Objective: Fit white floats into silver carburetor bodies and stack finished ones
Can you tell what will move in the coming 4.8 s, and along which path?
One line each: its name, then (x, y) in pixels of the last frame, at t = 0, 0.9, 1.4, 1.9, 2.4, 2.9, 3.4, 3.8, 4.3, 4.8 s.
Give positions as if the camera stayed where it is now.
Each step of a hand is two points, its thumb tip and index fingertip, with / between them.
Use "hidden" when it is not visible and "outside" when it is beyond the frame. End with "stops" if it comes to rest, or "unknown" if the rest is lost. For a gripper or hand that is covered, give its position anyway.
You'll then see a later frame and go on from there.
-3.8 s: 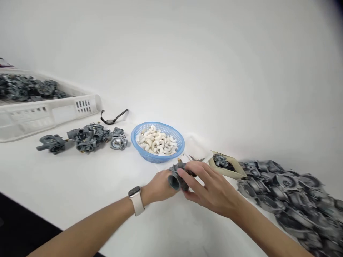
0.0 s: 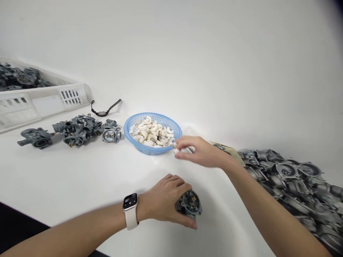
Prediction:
white plastic float: (176, 148) (197, 197) (200, 197) (193, 193) (190, 199) stops
left hand: (197, 231)/(192, 195) (191, 217)/(191, 196) (194, 217)/(197, 195) (194, 224)/(186, 193) (191, 215)/(197, 193) (197, 217)/(197, 195) (194, 213)/(197, 197) (188, 209)/(198, 197) stops
right hand: (176, 154)/(178, 154) (209, 207)/(191, 199) (209, 211)/(195, 196) (199, 203)/(202, 196) (212, 175)/(206, 166) (190, 151)/(192, 150) (193, 151)/(195, 151) (199, 162)/(195, 160) (205, 193)/(201, 193) (200, 192)/(197, 192)

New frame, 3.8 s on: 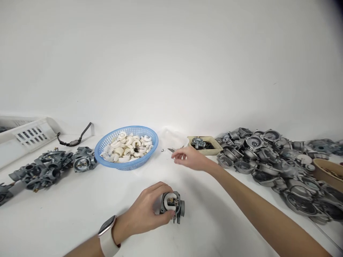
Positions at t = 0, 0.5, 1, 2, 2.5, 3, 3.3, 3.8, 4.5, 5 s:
right hand: (175, 161)/(172, 160) (180, 191)/(179, 191) (177, 190)/(177, 191) (181, 190)/(179, 192) (182, 189)/(180, 193) (181, 190)/(180, 193) (182, 190)/(181, 193) (181, 190)/(181, 194) (179, 190)/(178, 193) (183, 194)/(178, 194)

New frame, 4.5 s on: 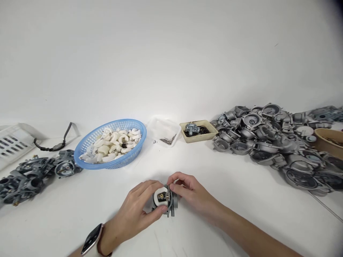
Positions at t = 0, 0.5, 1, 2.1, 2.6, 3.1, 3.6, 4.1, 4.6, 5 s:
left hand: (163, 204)/(165, 187) (165, 205)/(164, 189) (163, 203)/(164, 187) (162, 203)/(165, 187) (165, 212)/(167, 187) (166, 212)/(167, 186) (162, 210)/(165, 187) stops
right hand: (169, 183)/(169, 187) (173, 187)/(168, 187) (177, 190)/(170, 182) (178, 199)/(168, 186) (178, 200)/(167, 187) (179, 201)/(168, 188) (176, 201)/(166, 190) stops

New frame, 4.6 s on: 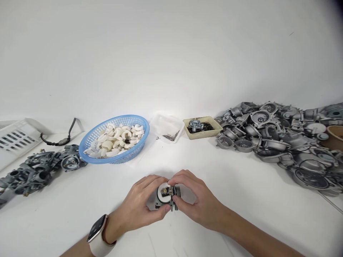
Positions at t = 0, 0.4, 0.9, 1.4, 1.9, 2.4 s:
left hand: (167, 204)/(169, 183) (166, 204)/(169, 183) (167, 205)/(170, 183) (168, 205)/(171, 183) (156, 195)/(163, 172) (153, 183)/(160, 171)
right hand: (179, 197)/(169, 187) (179, 197)/(169, 188) (179, 198)/(170, 189) (179, 197)/(169, 188) (173, 216)/(164, 184) (171, 218)/(163, 189)

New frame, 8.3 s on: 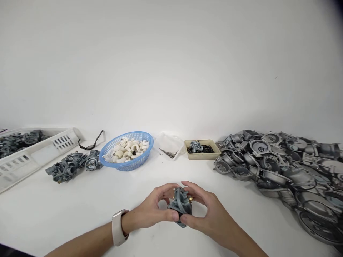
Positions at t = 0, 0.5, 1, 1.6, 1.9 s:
silver carburetor body: (181, 205) (181, 207) (179, 209) (178, 209) (178, 211)
left hand: (180, 220)/(185, 189) (177, 234)/(180, 192) (175, 228)/(169, 202) (177, 236)/(177, 193) (177, 243)/(181, 198)
right hand: (184, 217)/(182, 182) (189, 222)/(176, 190) (188, 231)/(180, 188) (152, 162)/(153, 153) (134, 150)/(134, 148)

